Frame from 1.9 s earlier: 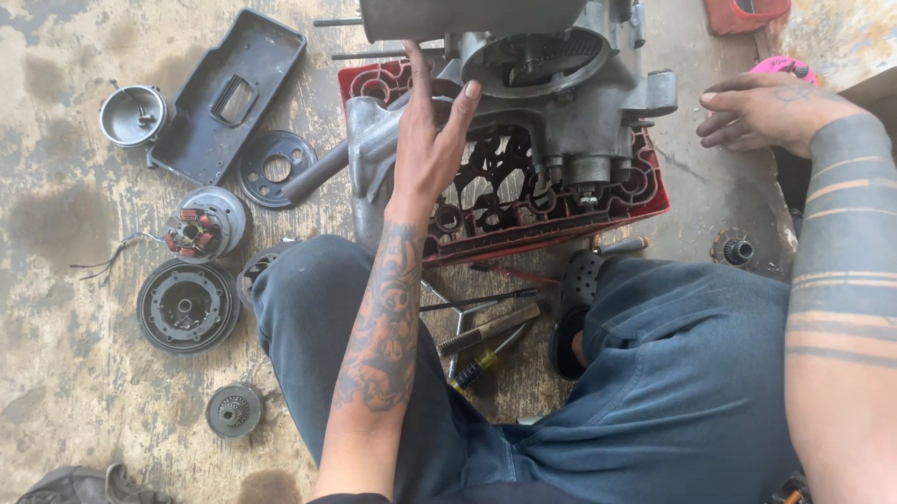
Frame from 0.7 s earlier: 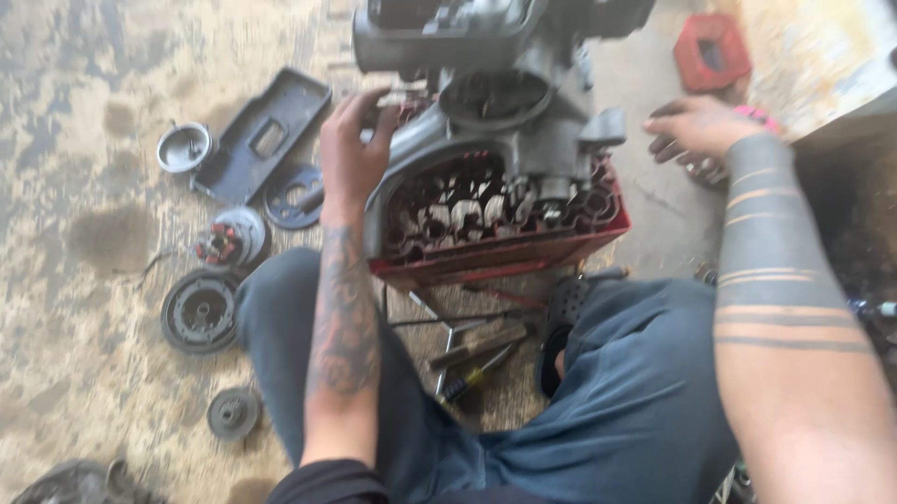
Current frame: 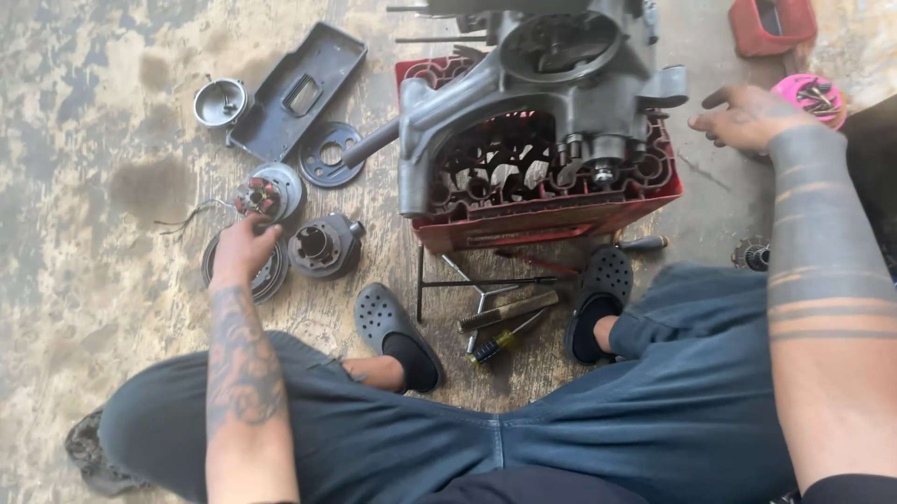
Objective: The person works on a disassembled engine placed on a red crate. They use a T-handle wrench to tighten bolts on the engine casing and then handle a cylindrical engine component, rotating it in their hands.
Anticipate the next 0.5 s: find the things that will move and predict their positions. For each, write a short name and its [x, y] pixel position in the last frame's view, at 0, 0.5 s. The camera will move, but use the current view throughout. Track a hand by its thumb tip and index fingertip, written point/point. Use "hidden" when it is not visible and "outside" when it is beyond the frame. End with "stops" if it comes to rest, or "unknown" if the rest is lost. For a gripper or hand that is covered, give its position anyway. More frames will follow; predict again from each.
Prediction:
left hand: [281, 228]/[271, 219] [334, 198]/[325, 191]
right hand: [692, 120]/[708, 105] [699, 178]/[716, 158]

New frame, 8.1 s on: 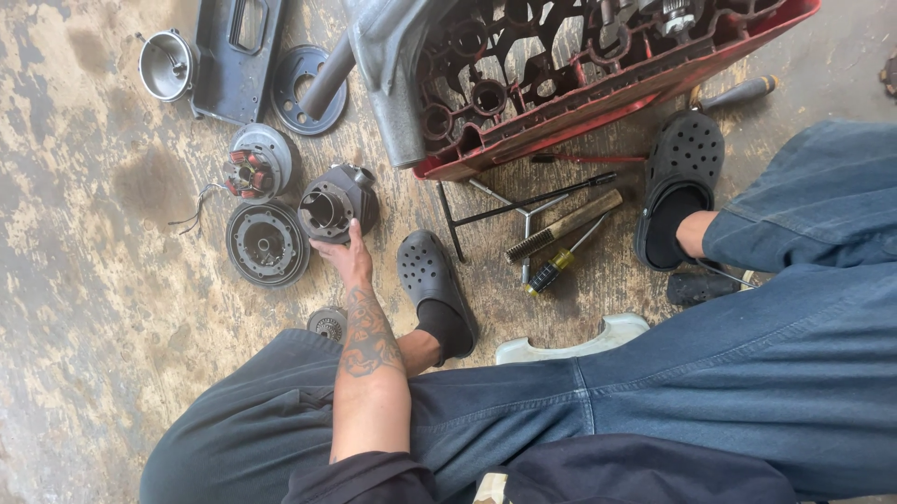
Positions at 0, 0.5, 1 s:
left hand: [364, 224]/[313, 242] [359, 225]/[309, 241] [344, 206]/[299, 209]

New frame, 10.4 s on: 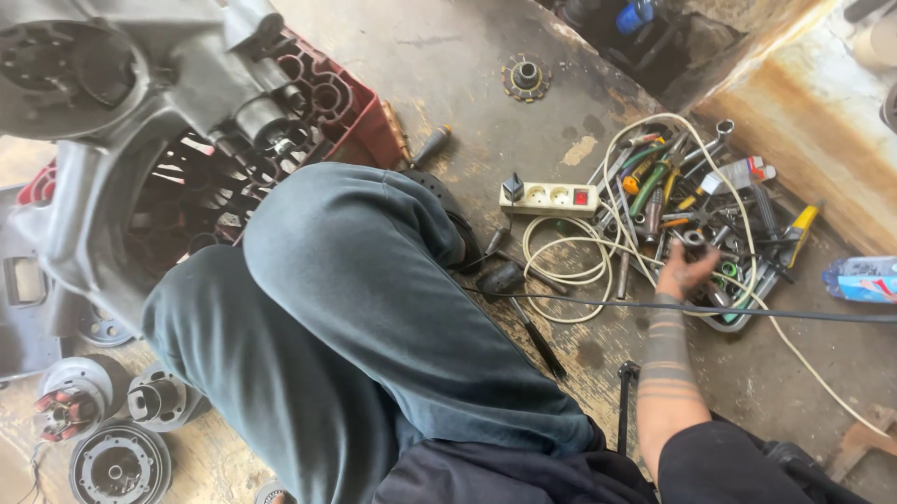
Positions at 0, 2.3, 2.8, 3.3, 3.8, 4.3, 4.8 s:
round clutch assembly with center gear: hidden [173, 326] [183, 322] [172, 334] [169, 344] [159, 353] [152, 354]
threaded metal puller tool: [692, 246] hidden hidden hidden outside [252, 447] [233, 406]
cylindrical metal puller nut: [694, 241] hidden hidden hidden [312, 448] [243, 359] [227, 317]

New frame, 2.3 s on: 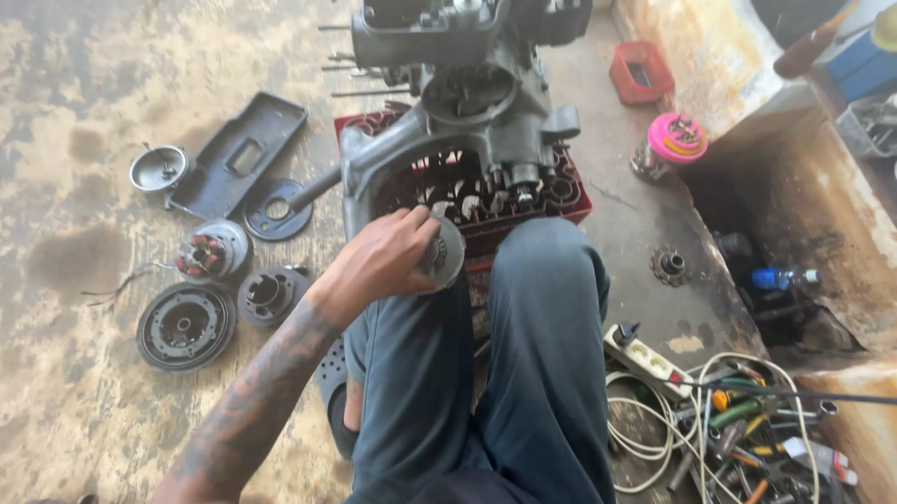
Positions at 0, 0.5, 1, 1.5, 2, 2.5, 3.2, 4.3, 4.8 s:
threaded metal puller tool: hidden hidden hidden [588, 398] [540, 350] [511, 321] [514, 310] [451, 345] [440, 357]
cylindrical metal puller nut: hidden hidden hidden [652, 363] [596, 294] [567, 268] [560, 267] [504, 301] [498, 318]
left hand: [427, 294]/[428, 239] [436, 294]/[440, 245] [431, 298]/[435, 247] [439, 287]/[448, 247] [437, 291]/[446, 252] [441, 284]/[445, 250] [510, 337]/[505, 298] [463, 359]/[463, 343] [451, 372]/[452, 357]

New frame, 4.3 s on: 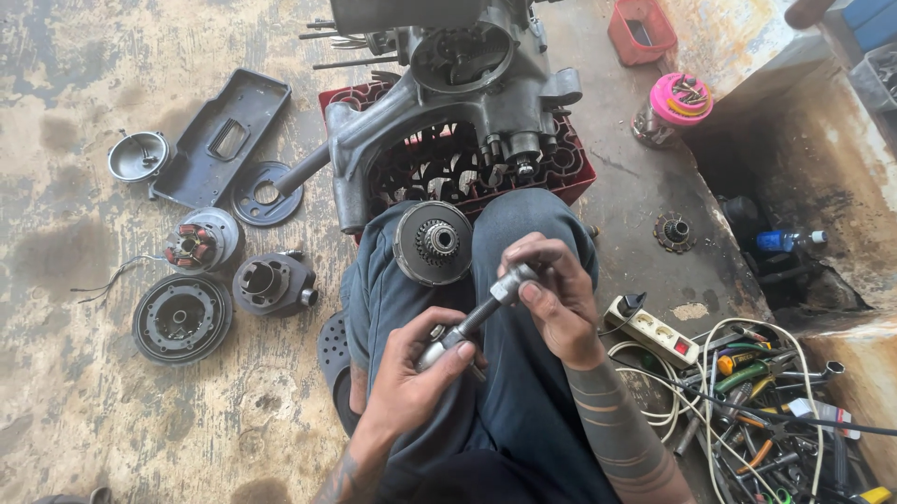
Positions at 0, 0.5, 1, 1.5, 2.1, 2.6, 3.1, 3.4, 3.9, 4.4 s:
threaded metal puller tool: [460, 332] [449, 346] [425, 347] [421, 353] [437, 356] [435, 348] [429, 351] [427, 349] [426, 344] [400, 341]
cylindrical metal puller nut: [514, 283] [508, 301] [484, 308] [484, 308] [501, 308] [495, 301] [488, 314] [490, 306] [482, 307] [521, 297]
left hand: [473, 346]/[471, 328] [461, 360]/[460, 344] [438, 359]/[438, 344] [436, 365]/[437, 350] [452, 368]/[448, 349] [420, 359]/[448, 343] [416, 355]/[443, 346] [414, 356]/[438, 343] [412, 347]/[439, 340] [381, 335]/[419, 343]
right hand: [527, 289]/[514, 261] [515, 308]/[500, 285] [500, 322]/[480, 297] [503, 335]/[485, 270] [504, 315]/[483, 281] [499, 317]/[483, 273] [496, 332]/[495, 307] [499, 318]/[477, 275] [498, 313]/[476, 314] [535, 298]/[520, 304]

